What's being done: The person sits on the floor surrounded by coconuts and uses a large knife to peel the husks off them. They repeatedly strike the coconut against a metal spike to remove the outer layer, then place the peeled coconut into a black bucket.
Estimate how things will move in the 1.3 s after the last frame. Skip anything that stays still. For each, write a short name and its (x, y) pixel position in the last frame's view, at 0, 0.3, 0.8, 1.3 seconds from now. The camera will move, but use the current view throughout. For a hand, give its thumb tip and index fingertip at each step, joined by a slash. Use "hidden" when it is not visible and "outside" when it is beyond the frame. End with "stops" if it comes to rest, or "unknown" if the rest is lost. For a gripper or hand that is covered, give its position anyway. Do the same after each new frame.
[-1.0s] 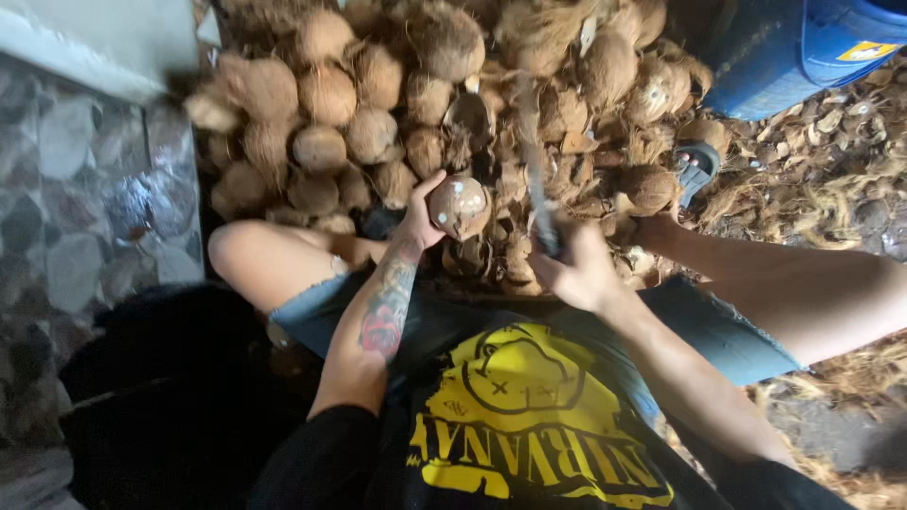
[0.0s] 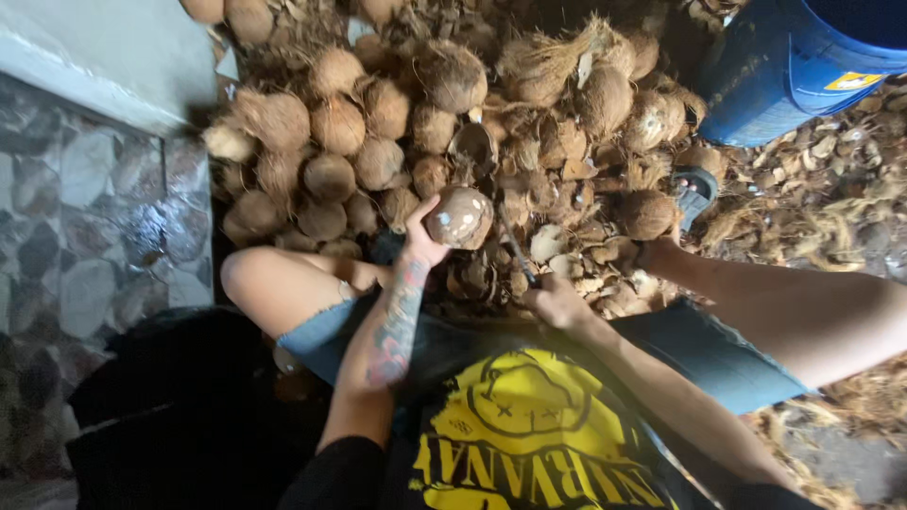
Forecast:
large knife: (516, 252) (669, 263) (558, 226) (497, 243)
right hand: (519, 289)/(530, 311) (527, 295)/(528, 293) (539, 285)/(538, 288) (521, 320)/(530, 332)

